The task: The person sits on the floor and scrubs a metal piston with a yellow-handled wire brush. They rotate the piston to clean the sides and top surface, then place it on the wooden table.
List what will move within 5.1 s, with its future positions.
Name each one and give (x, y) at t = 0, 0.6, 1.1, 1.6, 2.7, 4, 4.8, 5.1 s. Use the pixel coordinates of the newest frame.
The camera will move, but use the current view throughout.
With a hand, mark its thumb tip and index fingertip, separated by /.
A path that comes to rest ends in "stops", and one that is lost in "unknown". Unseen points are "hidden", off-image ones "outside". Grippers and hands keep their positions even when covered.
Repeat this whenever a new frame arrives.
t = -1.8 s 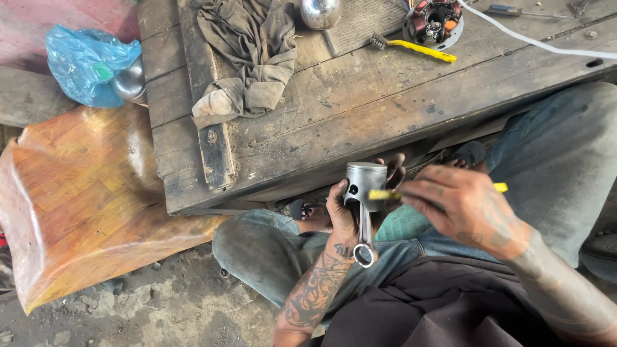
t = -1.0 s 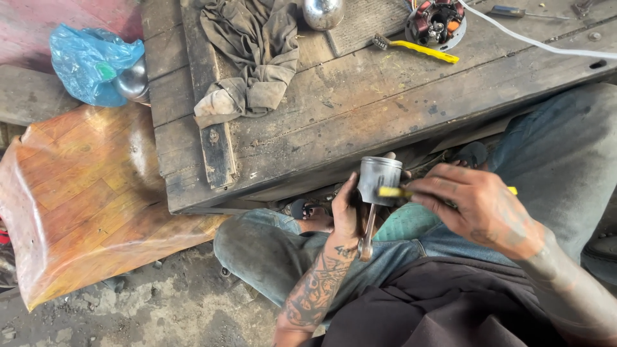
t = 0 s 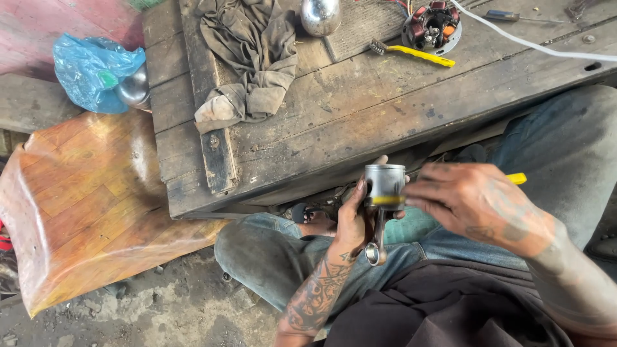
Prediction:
metal piston with connecting rod: (385, 190) (369, 192) (374, 189) (376, 187) (384, 190) (366, 197) (371, 195) (372, 195)
yellow-handled wire brush: (447, 190) (440, 186) (438, 177) (443, 178) (447, 177) (431, 196) (438, 176) (440, 166)
left hand: (363, 181)/(385, 157) (352, 189)/(398, 171) (347, 183)/(389, 159) (353, 183)/(396, 174) (359, 182)/(401, 179) (343, 188)/(399, 183) (346, 184)/(395, 178) (348, 183)/(394, 182)
right hand: (411, 205)/(401, 193) (410, 206)/(401, 194) (413, 202)/(404, 189) (413, 201)/(406, 189) (416, 199)/(409, 185) (410, 214)/(398, 202) (412, 205)/(404, 191) (416, 191)/(410, 177)

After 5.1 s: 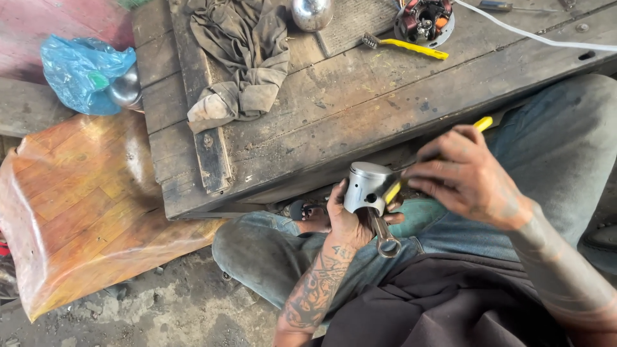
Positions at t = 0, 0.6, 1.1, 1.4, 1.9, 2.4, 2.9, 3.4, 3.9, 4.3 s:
metal piston with connecting rod: (368, 191) (376, 188) (373, 194) (378, 195) (372, 196) (370, 195) (373, 196) (381, 197) (398, 207) (391, 208)
yellow-handled wire brush: (436, 160) (455, 166) (465, 159) (460, 168) (451, 158) (444, 165) (461, 154) (454, 165) (465, 156) (448, 165)
left hand: (344, 179)/(390, 177) (350, 178)/(386, 171) (349, 180)/(396, 181) (353, 181)/(399, 177) (349, 180)/(400, 181) (350, 180)/(404, 185) (349, 177)/(401, 192) (397, 221)/(390, 173) (407, 228)/(397, 180) (401, 232)/(395, 182)
right hand: (412, 186)/(406, 172) (424, 194)/(420, 181) (431, 182)/(427, 172) (426, 195)/(420, 191) (421, 185)/(412, 183) (420, 196)/(409, 188) (430, 165)/(426, 153) (429, 173)/(430, 170) (420, 180)/(440, 181) (394, 210)/(431, 186)

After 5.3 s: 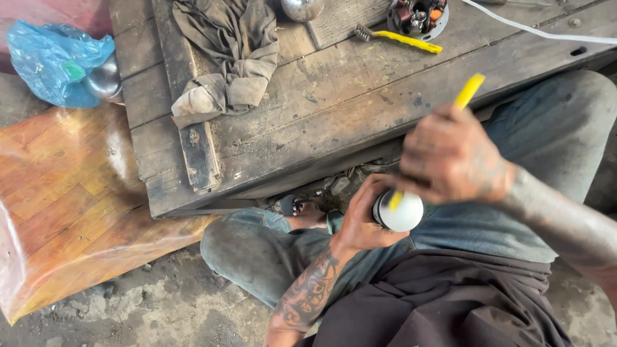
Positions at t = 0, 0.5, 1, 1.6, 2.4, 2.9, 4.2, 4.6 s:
metal piston with connecting rod: (397, 210) (394, 216) (361, 205) (358, 202) (353, 184) (356, 190) (367, 185) (361, 183)
yellow-handled wire brush: (435, 142) (403, 160) (398, 167) (419, 140) (425, 162) (419, 187) (412, 215) (404, 203)
left hand: (408, 225)/(397, 183) (405, 221)/(388, 190) (382, 219)/(367, 177) (378, 212)/(359, 178) (369, 199)/(346, 160) (373, 199)/(345, 166) (382, 193)/(360, 163) (369, 184)/(352, 161)
right hand: (380, 178)/(417, 172) (359, 199)/(387, 188) (359, 211)/(391, 197) (364, 184)/(401, 169) (377, 185)/(400, 183) (415, 191)/(424, 204) (394, 208)/(375, 172) (388, 197)/(361, 166)

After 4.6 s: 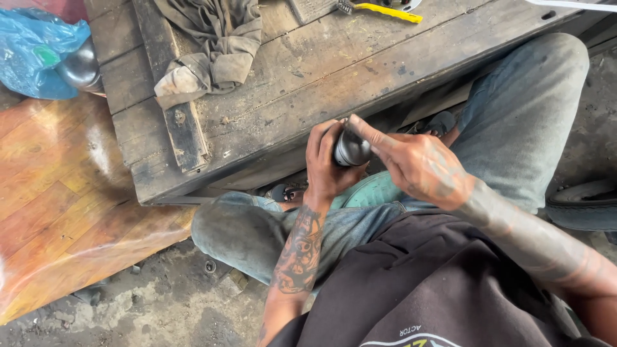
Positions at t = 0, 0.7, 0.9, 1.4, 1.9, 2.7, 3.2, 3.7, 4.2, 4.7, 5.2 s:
metal piston with connecting rod: (352, 146) (352, 155) (347, 154) (358, 150) (358, 145) (343, 134) (342, 135) (337, 138) (339, 141) stops
yellow-handled wire brush: (395, 159) (416, 184) (455, 148) (418, 193) (416, 188) (429, 158) (421, 154) (420, 156) (395, 193) (399, 184) (415, 165)
left hand: (359, 147)/(342, 123) (370, 169)/(346, 131) (362, 164)/(343, 128) (368, 157)/(351, 125) (372, 158)/(349, 118) (348, 146)/(332, 108) (348, 146)/(332, 109) (342, 147)/(326, 112) (341, 144)/(326, 116) (345, 144)/(328, 119) (364, 150)/(330, 120)
right hand: (379, 155)/(351, 125) (400, 186)/(367, 159) (435, 148)/(408, 117) (394, 203)/(364, 186) (390, 194)/(370, 182) (411, 160)/(390, 147) (405, 162)/(381, 150) (402, 161)/(383, 150) (379, 183)/(359, 171) (380, 182)/(359, 170) (403, 174)/(367, 165)

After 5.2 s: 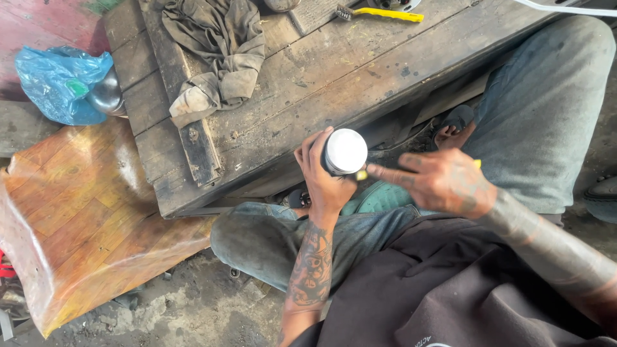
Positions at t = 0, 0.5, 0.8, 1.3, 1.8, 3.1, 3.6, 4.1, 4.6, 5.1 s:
metal piston with connecting rod: (344, 152) (349, 152) (346, 152) (353, 166) (367, 172) (362, 153) (361, 153) (361, 152) (355, 155) (361, 166)
yellow-handled wire brush: (419, 170) (444, 162) (441, 138) (417, 135) (427, 136) (425, 144) (431, 132) (445, 127) (458, 111) (459, 121)
left hand: (367, 157)/(330, 130) (362, 159)/(336, 133) (364, 159)/(334, 132) (370, 177)/(348, 145) (386, 191)/(362, 151) (379, 165)/(353, 132) (371, 172)/(351, 133) (372, 169)/(351, 133) (375, 172)/(355, 144) (358, 180)/(382, 145)
right hand: (408, 179)/(369, 172) (425, 168)/(395, 157) (424, 136)/(391, 134) (402, 151)/(392, 144) (409, 160)/(385, 158) (398, 166)/(380, 164) (392, 153)/(384, 146) (402, 144)/(394, 141) (415, 126)/(410, 118) (421, 139)/(415, 126)

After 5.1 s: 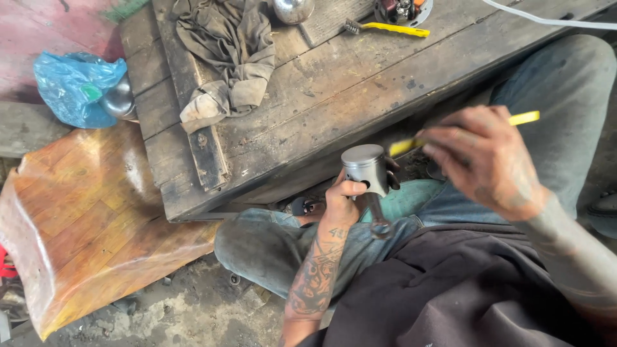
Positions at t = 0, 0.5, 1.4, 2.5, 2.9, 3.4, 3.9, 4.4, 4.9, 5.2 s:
yellow-handled wire brush: (463, 133) (454, 133) (439, 164) (454, 153) (458, 142) (457, 147) (458, 156) (460, 166) stops
left hand: (362, 188)/(387, 154) (349, 167)/(384, 147) (355, 182)/(390, 162) (352, 170)/(388, 155) (347, 161)/(389, 152) (344, 162)/(395, 154) (346, 162)/(395, 160) (344, 171)/(392, 161) (338, 169)/(394, 162) (344, 167)/(394, 165)
right hand: (426, 149)/(420, 137) (421, 146)/(413, 132) (415, 191)/(401, 178) (419, 174)/(412, 163) (420, 165)/(410, 156) (423, 171)/(411, 162) (423, 179)/(411, 168) (428, 186)/(412, 181) stops

